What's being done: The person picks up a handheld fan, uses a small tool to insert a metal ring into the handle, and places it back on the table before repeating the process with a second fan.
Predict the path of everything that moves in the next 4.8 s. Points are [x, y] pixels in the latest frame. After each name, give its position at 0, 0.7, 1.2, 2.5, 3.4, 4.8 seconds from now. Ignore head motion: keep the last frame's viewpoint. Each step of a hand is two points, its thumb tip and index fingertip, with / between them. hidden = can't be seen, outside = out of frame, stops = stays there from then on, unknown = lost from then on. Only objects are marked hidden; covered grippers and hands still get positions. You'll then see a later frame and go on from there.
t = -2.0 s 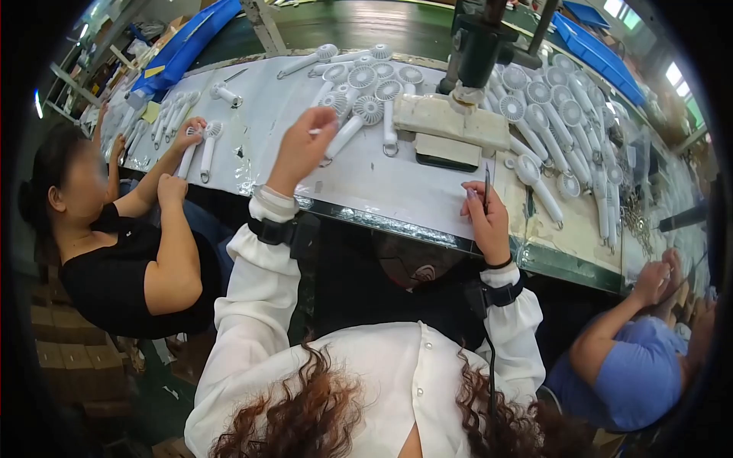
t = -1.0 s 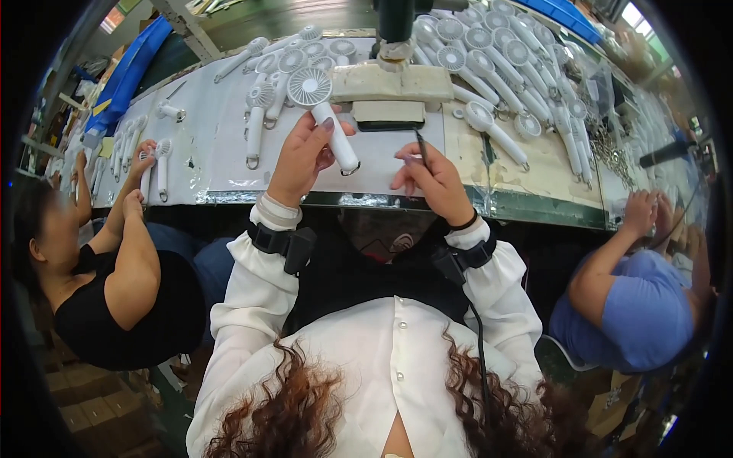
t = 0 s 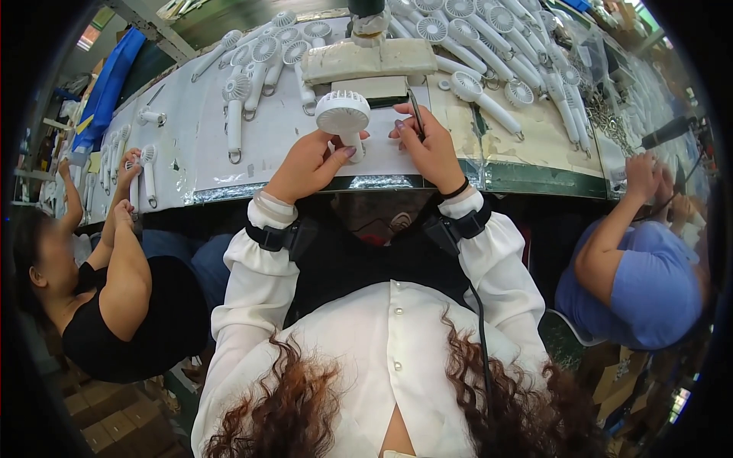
white handheld fan: [348, 128] [352, 131] [349, 130] [170, 105] [156, 109] [156, 109]
white handheld fan: [235, 113] [235, 113] [235, 113] [235, 113] [229, 115] [349, 122]
left hand: [347, 153]/[358, 130] [353, 168]/[345, 132] [339, 180]/[323, 133] [182, 117]/[175, 108] [247, 113]/[224, 114] [351, 139]/[358, 124]
right hand: [399, 127]/[396, 109] [398, 127]/[395, 109] [397, 129]/[394, 110] [410, 135]/[399, 125] [401, 132]/[391, 125] [409, 114]/[408, 95]

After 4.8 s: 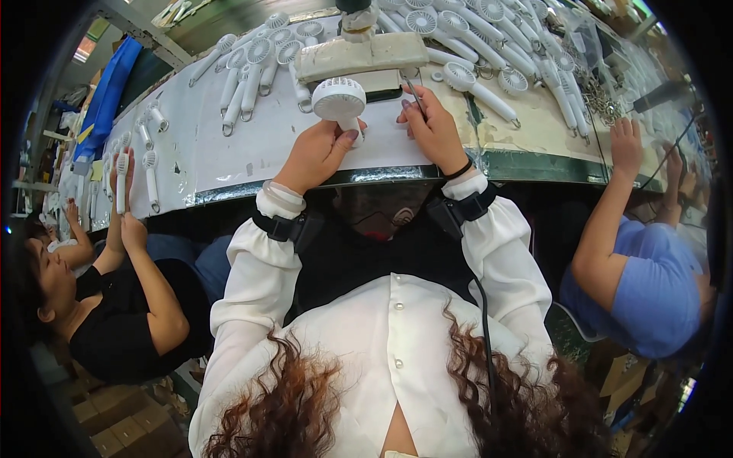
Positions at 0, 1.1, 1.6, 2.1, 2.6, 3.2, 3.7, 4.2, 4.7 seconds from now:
white handheld fan: [345, 117] [343, 110] [346, 124] [344, 173] [365, 182] [342, 173] stops
slim metal hand tool: [417, 101] [415, 99] [415, 100] [385, 108] [386, 105] [387, 122] [370, 132] [367, 137] [367, 139]
left hand: [349, 134]/[355, 120] [356, 131]/[345, 122] [359, 143]/[348, 128] [367, 165]/[365, 143] [347, 176]/[349, 148] [348, 167]/[333, 140] stops
right hand: [406, 107]/[403, 88] [401, 109]/[404, 89] [400, 110]/[405, 92] [374, 129]/[362, 120] [366, 128]/[358, 125] [389, 134]/[394, 127] [392, 145]/[374, 129] [393, 152]/[370, 136] [393, 152]/[369, 137]

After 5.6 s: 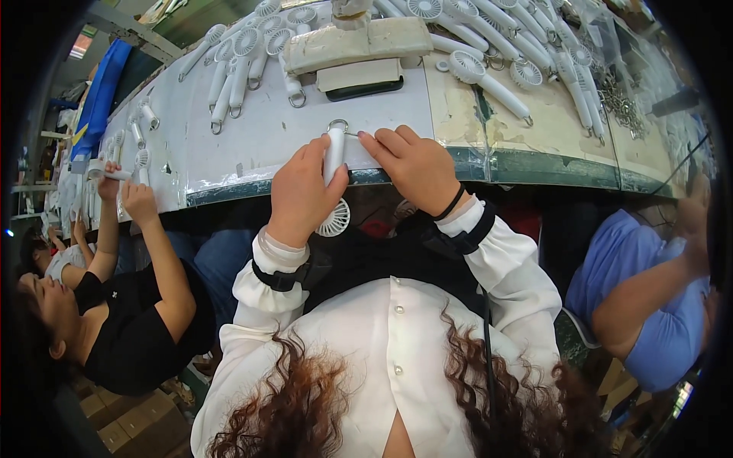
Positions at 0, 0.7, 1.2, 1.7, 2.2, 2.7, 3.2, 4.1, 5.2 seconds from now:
white handheld fan: [333, 175] [335, 181] [330, 180] [330, 180] [332, 180] [329, 180] [337, 185] [326, 120] [335, 117]
slim metal hand tool: [361, 136] [370, 123] [368, 141] [367, 142] [367, 142] [363, 133] [376, 123] [392, 91] [405, 88]
left hand: [340, 168]/[325, 140] [342, 177]/[333, 144] [336, 175]/[326, 146] [337, 175]/[327, 146] [338, 175]/[328, 146] [333, 170]/[326, 145] [343, 179]/[342, 152] [342, 132]/[334, 119] [353, 134]/[344, 120]
right hand: [390, 159]/[364, 138] [382, 137]/[375, 121] [382, 150]/[375, 141] [381, 150]/[376, 142] [382, 150]/[379, 143] [383, 146]/[373, 132] [367, 135]/[360, 125] [381, 107]/[375, 89] [391, 108]/[384, 88]

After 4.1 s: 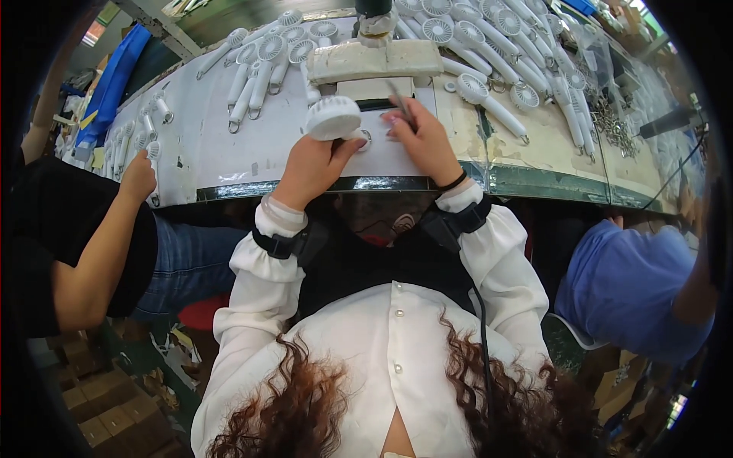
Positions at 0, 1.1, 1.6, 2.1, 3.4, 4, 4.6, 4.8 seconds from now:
white handheld fan: [341, 128] [350, 126] [354, 117] [351, 127] [391, 182] [382, 176] [374, 181] [374, 182]
slim metal hand tool: [402, 106] [414, 105] [412, 105] [412, 105] [437, 111] [422, 108] [405, 120] [405, 123]
left hand: [355, 140]/[348, 129] [366, 142]/[357, 130] [362, 137]/[350, 132] [365, 147]/[353, 136] [381, 175]/[389, 150] [394, 183]/[387, 142] [386, 182]/[376, 147] [386, 181]/[373, 146]
right hand: [391, 121]/[386, 105] [400, 123]/[395, 104] [400, 122]/[395, 104] [399, 123]/[394, 105] [414, 126]/[408, 113] [403, 123]/[398, 111] [393, 135]/[389, 119] [393, 140]/[393, 120]

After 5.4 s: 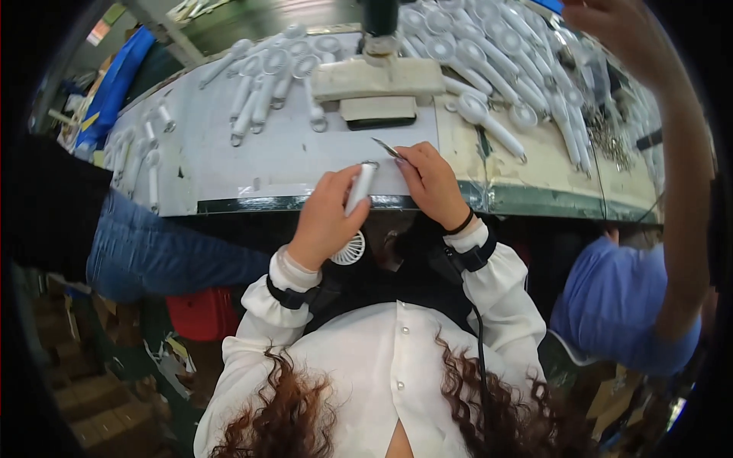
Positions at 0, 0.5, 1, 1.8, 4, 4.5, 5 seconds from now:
white handheld fan: [355, 206] [340, 211] [340, 211] [341, 211] hidden [343, 211] [343, 210]
slim metal hand tool: [392, 151] [381, 179] stops
left hand: [367, 206]/[360, 171] [351, 212]/[347, 179] stops
right hand: [405, 162]/[398, 147] [407, 195]/[388, 175] [401, 200]/[378, 179] stops

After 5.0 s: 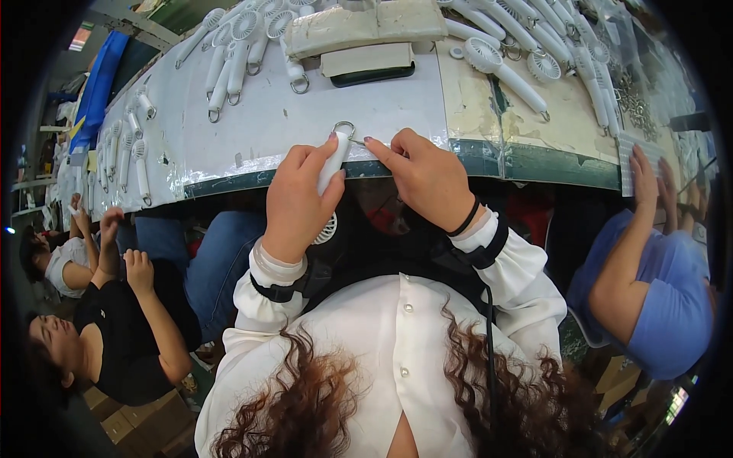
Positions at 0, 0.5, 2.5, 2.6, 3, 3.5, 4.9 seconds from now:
white handheld fan: [329, 179] hidden [329, 185] [328, 185] [337, 197] [339, 196] [327, 188]
slim metal hand tool: [365, 143] [366, 143] [384, 121] [383, 119] [385, 122] [385, 122] [374, 163]
right hand: [400, 163]/[369, 143] [402, 164]/[371, 142] [406, 154]/[382, 122] [405, 151]/[384, 117] [380, 149]/[369, 125] [377, 148]/[368, 131] [411, 183]/[377, 160]

